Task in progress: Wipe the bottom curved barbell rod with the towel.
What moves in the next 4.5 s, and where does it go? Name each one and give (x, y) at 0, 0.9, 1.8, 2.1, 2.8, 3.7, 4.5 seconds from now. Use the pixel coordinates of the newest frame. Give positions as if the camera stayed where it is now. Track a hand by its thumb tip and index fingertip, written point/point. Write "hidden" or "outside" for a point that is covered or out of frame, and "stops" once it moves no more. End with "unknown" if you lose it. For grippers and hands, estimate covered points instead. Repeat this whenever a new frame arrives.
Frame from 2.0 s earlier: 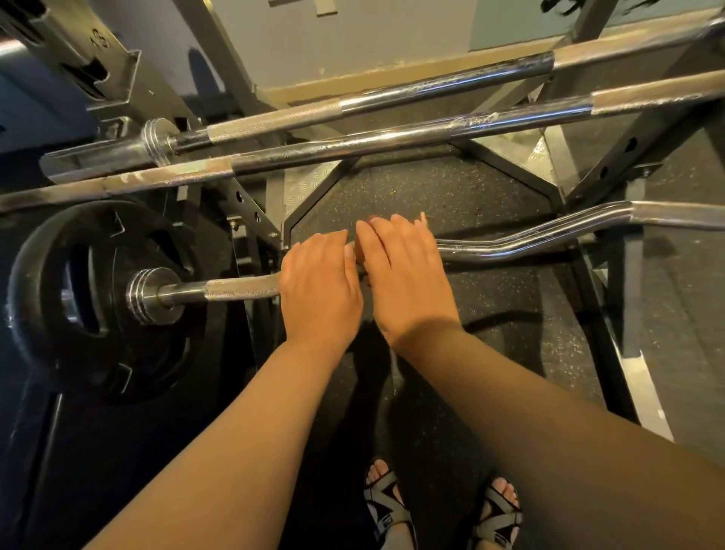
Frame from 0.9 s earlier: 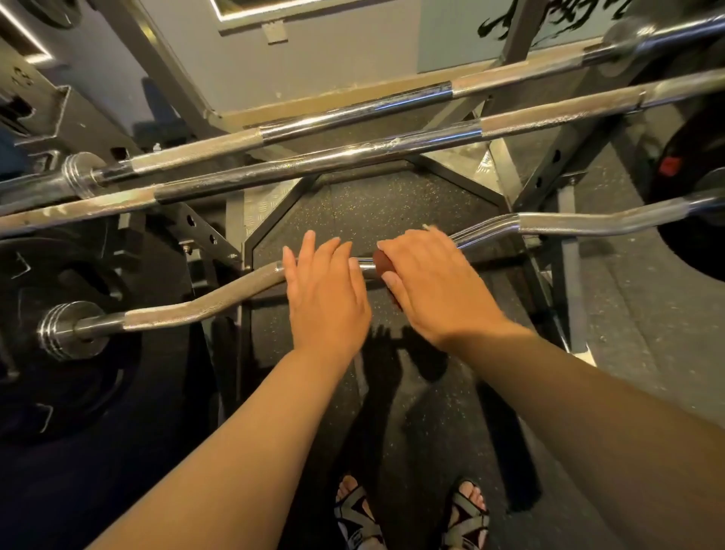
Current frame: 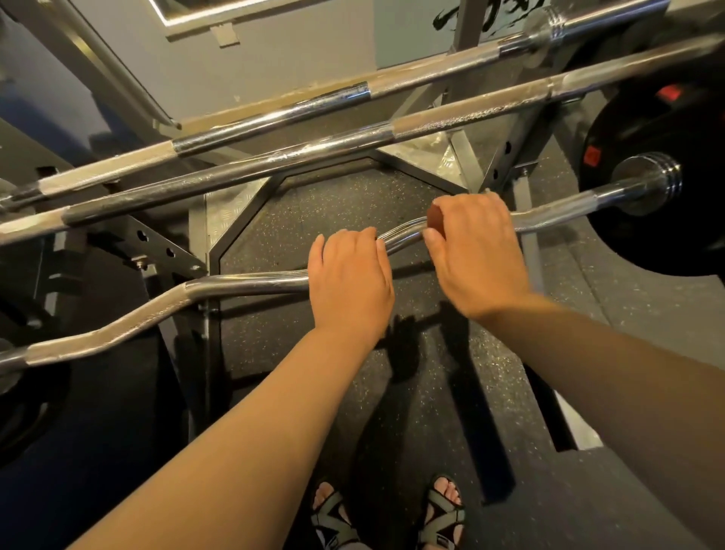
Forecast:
reddish-brown towel: (436, 218) (454, 216) (465, 215) (447, 204) (460, 210) (449, 196) (457, 210)
left hand: (375, 241)/(373, 237) (407, 222)/(399, 223) (408, 219)/(399, 223) (410, 216)/(399, 228) stops
right hand: (428, 229)/(437, 212) (458, 220)/(462, 209) (469, 224)/(470, 203) (445, 227)/(447, 210) (469, 222)/(473, 201) (442, 231)/(451, 199) (462, 228)/(456, 200)

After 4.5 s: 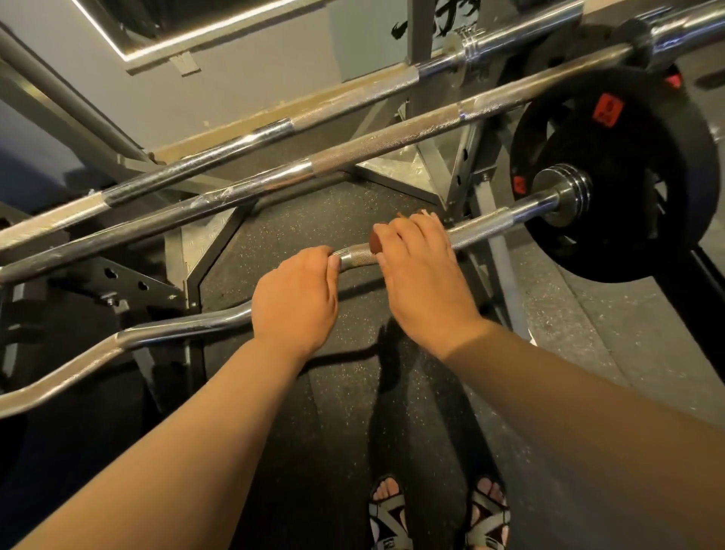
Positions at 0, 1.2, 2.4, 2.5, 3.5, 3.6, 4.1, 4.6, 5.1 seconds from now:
reddish-brown towel: (378, 242) (481, 198) (494, 198) (491, 201) (488, 195) (451, 212) (439, 223) (465, 207) (497, 196)
left hand: (334, 254)/(330, 263) (368, 240)/(361, 252) (401, 231)/(384, 251) stops
right hand: (384, 259)/(378, 231) (489, 220)/(485, 205) (502, 218)/(499, 194) (494, 203)/(492, 194) (487, 217)/(490, 195) (459, 241)/(457, 213) (449, 247)/(443, 220) (483, 226)/(475, 208) (508, 213)/(504, 190)

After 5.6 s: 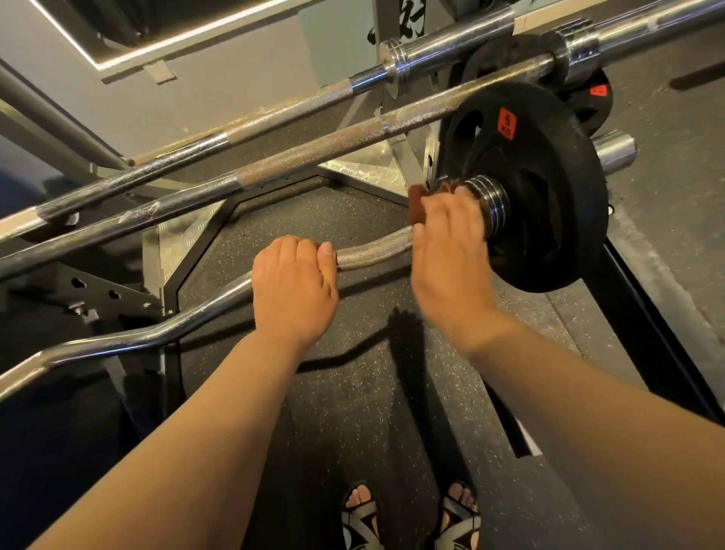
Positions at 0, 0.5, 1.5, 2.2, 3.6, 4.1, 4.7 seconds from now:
reddish-brown towel: (420, 203) (416, 209) (353, 233) (414, 208) (363, 234) (355, 244) (403, 212)
right hand: (421, 227)/(428, 199) (424, 226)/(424, 202) (360, 263)/(359, 230) (423, 231)/(426, 200) (364, 243)/(372, 240) (355, 256)/(362, 241) (401, 217)/(408, 217)

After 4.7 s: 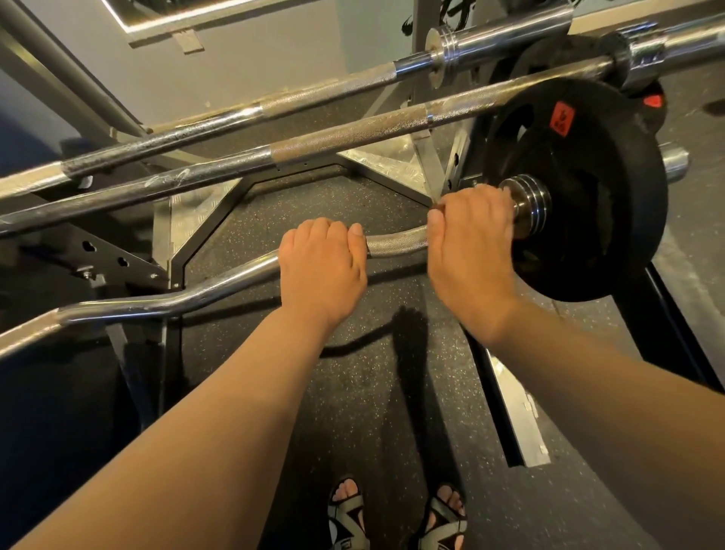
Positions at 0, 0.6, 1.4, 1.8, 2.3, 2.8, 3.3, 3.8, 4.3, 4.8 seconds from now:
reddish-brown towel: (439, 205) (393, 227) (359, 234) (298, 236) (287, 242) (210, 272) (245, 262) (175, 289) (70, 292) (60, 297)
left hand: (351, 224)/(342, 253) (351, 224)/(342, 251) (266, 250)/(270, 267) (265, 252)/(269, 267) (183, 289)/(199, 299) (178, 289)/(200, 298) (216, 280)/(220, 257) (147, 289)/(168, 284) (120, 292)/(136, 285) (108, 296)/(120, 281)
right hand: (438, 210)/(442, 211) (394, 239)/(395, 230) (352, 244)/(362, 240) (298, 248)/(310, 234) (284, 260)/(298, 237) (211, 289)/(218, 268) (253, 243)/(276, 250) (255, 236)/(272, 250) (252, 239)/(274, 252) (212, 246)/(231, 266)

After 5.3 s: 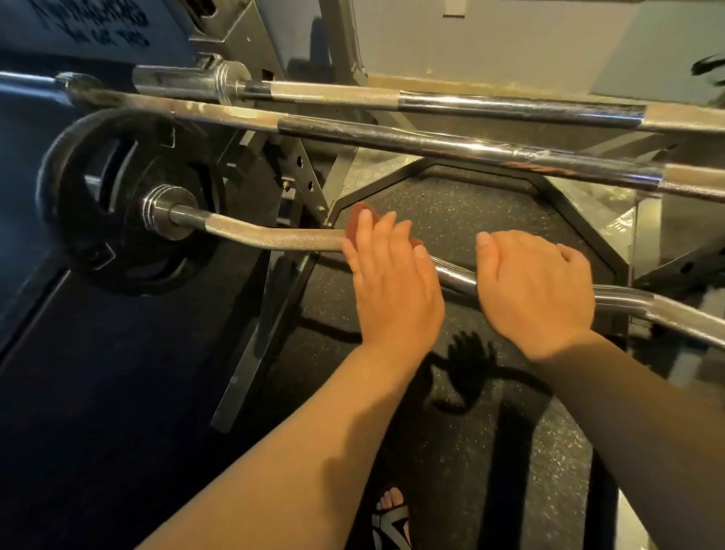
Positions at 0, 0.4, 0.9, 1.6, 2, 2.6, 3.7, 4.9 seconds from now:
reddish-brown towel: (362, 223) (352, 222) (362, 233) (269, 213) (302, 214) (341, 213) (290, 212) (223, 185)
left hand: (413, 247)/(404, 226) (388, 241)/(380, 219) (359, 246)/(360, 217) (325, 229)/(327, 215) (312, 223)/(313, 205) (348, 225)/(353, 220) (290, 221)/(299, 219) (216, 200)/(236, 198)
right hand: (487, 234)/(483, 262) (489, 228)/(488, 260) (424, 230)/(436, 250) (431, 243)/(437, 238) (428, 232)/(446, 250) (432, 230)/(448, 257) (434, 236)/(445, 259) (336, 201)/(358, 217)

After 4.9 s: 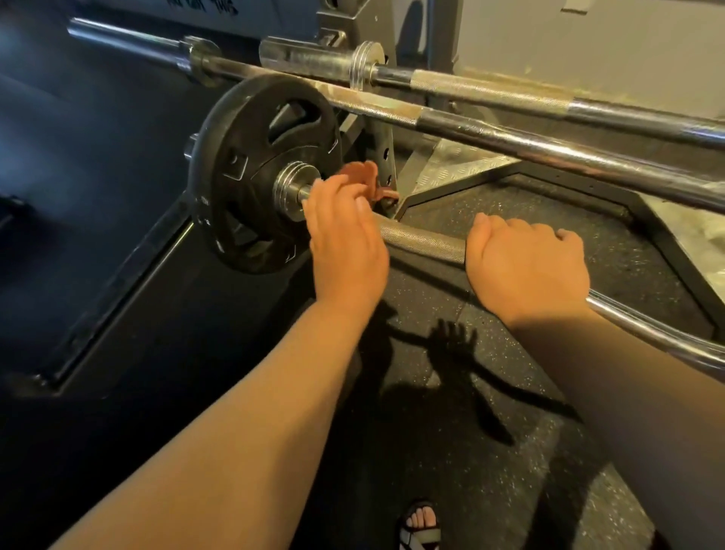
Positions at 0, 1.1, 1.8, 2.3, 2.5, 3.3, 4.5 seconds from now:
reddish-brown towel: (361, 183) (342, 182) (383, 192) (363, 185) (386, 192) (341, 179) (341, 196)
left hand: (354, 199)/(367, 198) (340, 218)/(337, 191) (363, 198)/(374, 193) (348, 196)/(361, 190) (384, 213)/(406, 200) (331, 207)/(338, 183) (361, 218)/(347, 174)

